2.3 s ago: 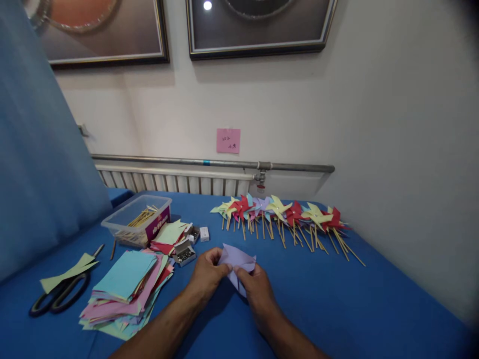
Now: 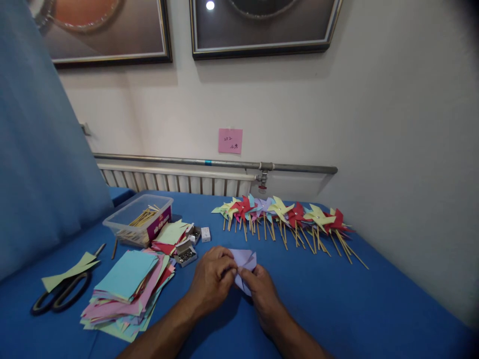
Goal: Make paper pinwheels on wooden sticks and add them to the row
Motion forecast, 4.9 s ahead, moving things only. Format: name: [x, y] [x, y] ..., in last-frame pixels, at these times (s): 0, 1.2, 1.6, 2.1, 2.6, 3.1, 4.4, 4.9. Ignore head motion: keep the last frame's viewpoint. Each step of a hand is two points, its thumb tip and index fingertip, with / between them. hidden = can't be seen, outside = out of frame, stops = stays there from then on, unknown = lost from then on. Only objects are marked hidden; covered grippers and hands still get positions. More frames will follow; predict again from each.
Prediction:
lavender paper pinwheel: [241, 269] [236, 271] [235, 271] [235, 272] [235, 272] [232, 276] [232, 265] [236, 264]
left hand: [233, 268]/[239, 276] [236, 272]/[228, 272] [236, 270]/[229, 272] [235, 272]/[232, 273] [236, 273]/[234, 273] [231, 275]/[230, 264] [230, 263]/[225, 255] [238, 262]/[231, 255]
right hand: [235, 264]/[232, 263] [233, 269]/[230, 267] [233, 269]/[230, 266] [231, 269]/[228, 267] [232, 270]/[229, 267] [231, 276]/[225, 271] [231, 268]/[229, 261] unknown

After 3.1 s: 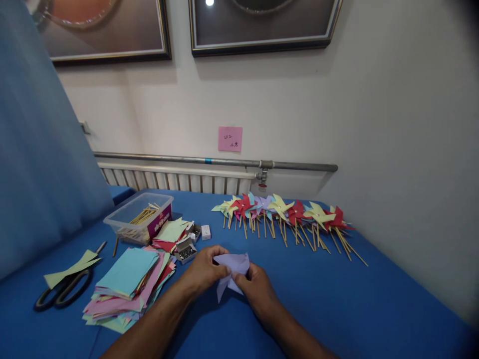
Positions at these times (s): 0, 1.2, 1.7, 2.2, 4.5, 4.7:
lavender paper pinwheel: [232, 272] [232, 262] [236, 260] [239, 261] [241, 267] [241, 267]
left hand: [231, 271]/[230, 261] [230, 260]/[226, 252] [238, 259]/[231, 252] [239, 261]/[232, 255] [227, 259]/[234, 265] [229, 260]/[235, 266]
right hand: [231, 273]/[225, 268] [231, 265]/[229, 258] unknown

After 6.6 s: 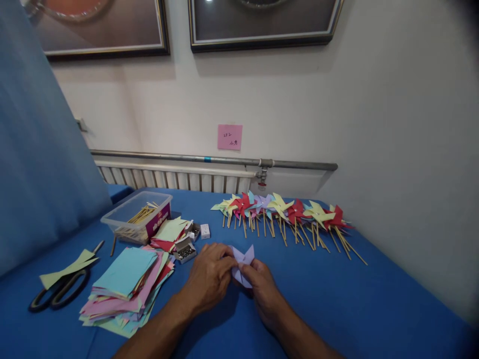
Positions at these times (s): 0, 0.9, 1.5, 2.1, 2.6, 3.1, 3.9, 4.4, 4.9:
left hand: [226, 265]/[238, 269] [239, 270]/[234, 257] [238, 269]/[231, 257] [237, 270]/[232, 258] [237, 269]/[232, 259] [238, 268]/[234, 259] [185, 248]/[188, 251] [187, 249]/[187, 253] [187, 251]/[188, 257]

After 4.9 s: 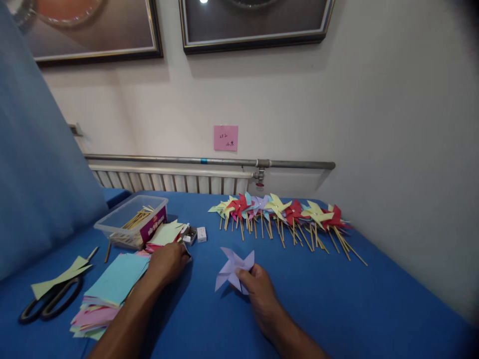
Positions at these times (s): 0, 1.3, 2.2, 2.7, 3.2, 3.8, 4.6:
left hand: [183, 256]/[183, 262] [183, 258]/[184, 263] [182, 257]/[184, 262] [182, 254]/[183, 259] [191, 257]/[195, 262] [203, 266]/[208, 271] [206, 275]/[211, 278]

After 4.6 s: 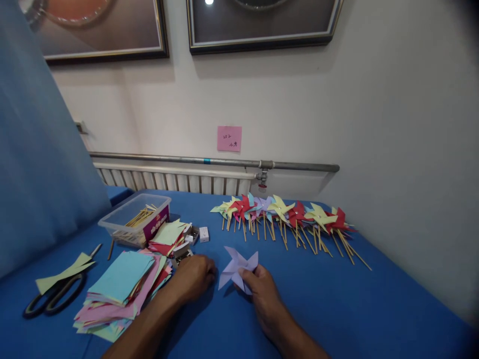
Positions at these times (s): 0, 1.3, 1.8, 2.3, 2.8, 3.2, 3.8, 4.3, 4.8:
left hand: [208, 275]/[213, 278] [209, 260]/[212, 266] [230, 269]/[234, 275] [229, 267]/[232, 270] [234, 272]/[234, 275] [233, 271]/[233, 275] [233, 271]/[232, 276] [231, 271]/[231, 276] [232, 268]/[226, 268]

